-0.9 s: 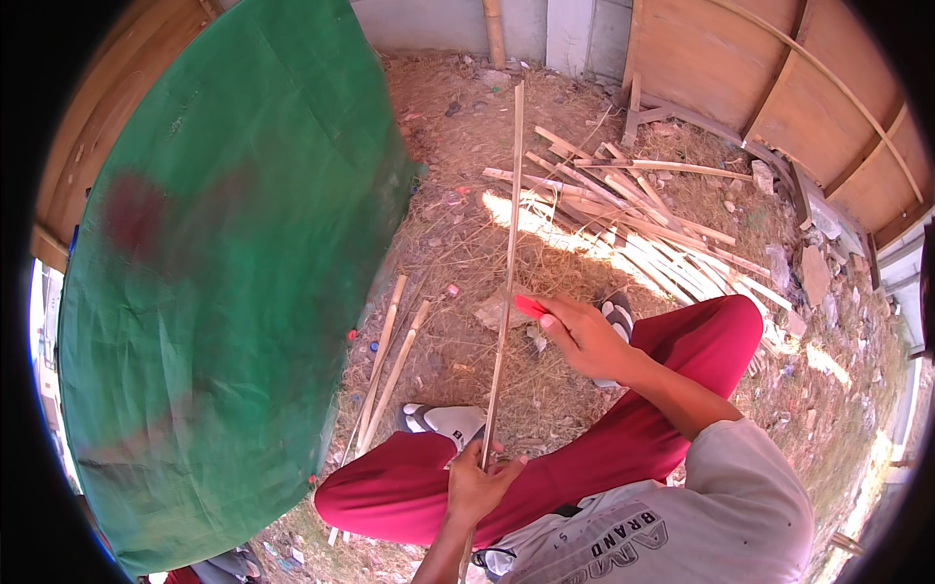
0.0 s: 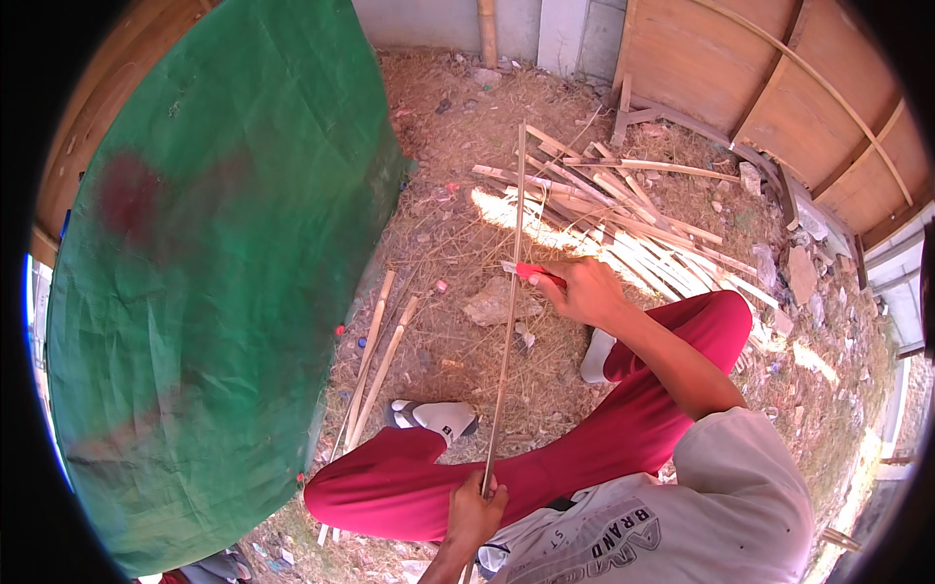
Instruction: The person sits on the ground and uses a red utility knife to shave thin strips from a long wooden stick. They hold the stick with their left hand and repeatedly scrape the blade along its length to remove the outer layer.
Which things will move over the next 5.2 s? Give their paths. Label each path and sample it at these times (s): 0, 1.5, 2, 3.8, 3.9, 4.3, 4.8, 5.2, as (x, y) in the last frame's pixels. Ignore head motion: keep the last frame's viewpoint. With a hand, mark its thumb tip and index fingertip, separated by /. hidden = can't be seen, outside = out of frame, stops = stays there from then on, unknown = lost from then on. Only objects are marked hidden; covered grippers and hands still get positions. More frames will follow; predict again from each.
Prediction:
long wooden stick: (505, 358) (468, 325) (481, 322) (474, 391) (469, 388) (460, 360) (473, 347) (483, 345)
red utility knife: (541, 276) (520, 335) (514, 344) (570, 225) (568, 225) (573, 236) (574, 257) (539, 310)
left hand: (504, 486)/(490, 489) (483, 459)/(472, 461) (490, 454)/(480, 461) (466, 564)/(457, 562) (466, 561)/(455, 560) (464, 519)/(454, 517) (485, 507)/(473, 502) (494, 491)/(478, 486)
right hand: (535, 279)/(543, 270) (522, 344)/(518, 328) (513, 356)/(516, 337) (564, 228)/(576, 217) (563, 232)/(575, 218) (564, 239)/(561, 252) (577, 268)/(562, 264) (533, 315)/(531, 315)

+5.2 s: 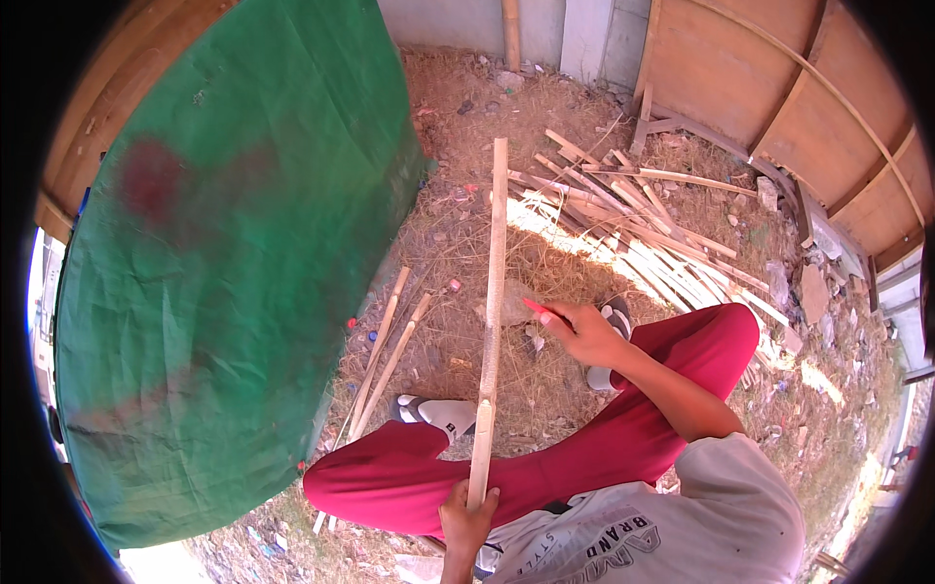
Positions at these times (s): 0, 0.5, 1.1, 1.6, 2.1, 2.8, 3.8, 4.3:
long wooden stick: (492, 346) (492, 341) (489, 318) (490, 328) (486, 329) (514, 374) (479, 381) (488, 361)
red utility knife: (549, 314) (523, 352) (525, 348) (517, 353) (513, 369) (554, 275) (585, 225) (514, 325)
left hand: (493, 491)/(477, 486) (512, 503)/(483, 473) (500, 481)/(470, 462) (490, 471)/(470, 475) (504, 486)/(481, 496) (500, 537)/(490, 540) (487, 557)/(475, 556) (496, 538)/(471, 538)
right hand: (543, 318)/(541, 318) (519, 361)/(520, 348) (520, 360)/(519, 343) (512, 365)/(514, 346) (509, 378)/(513, 358) (547, 279)/(554, 272) (578, 231)/(580, 229) (516, 335)/(518, 318)

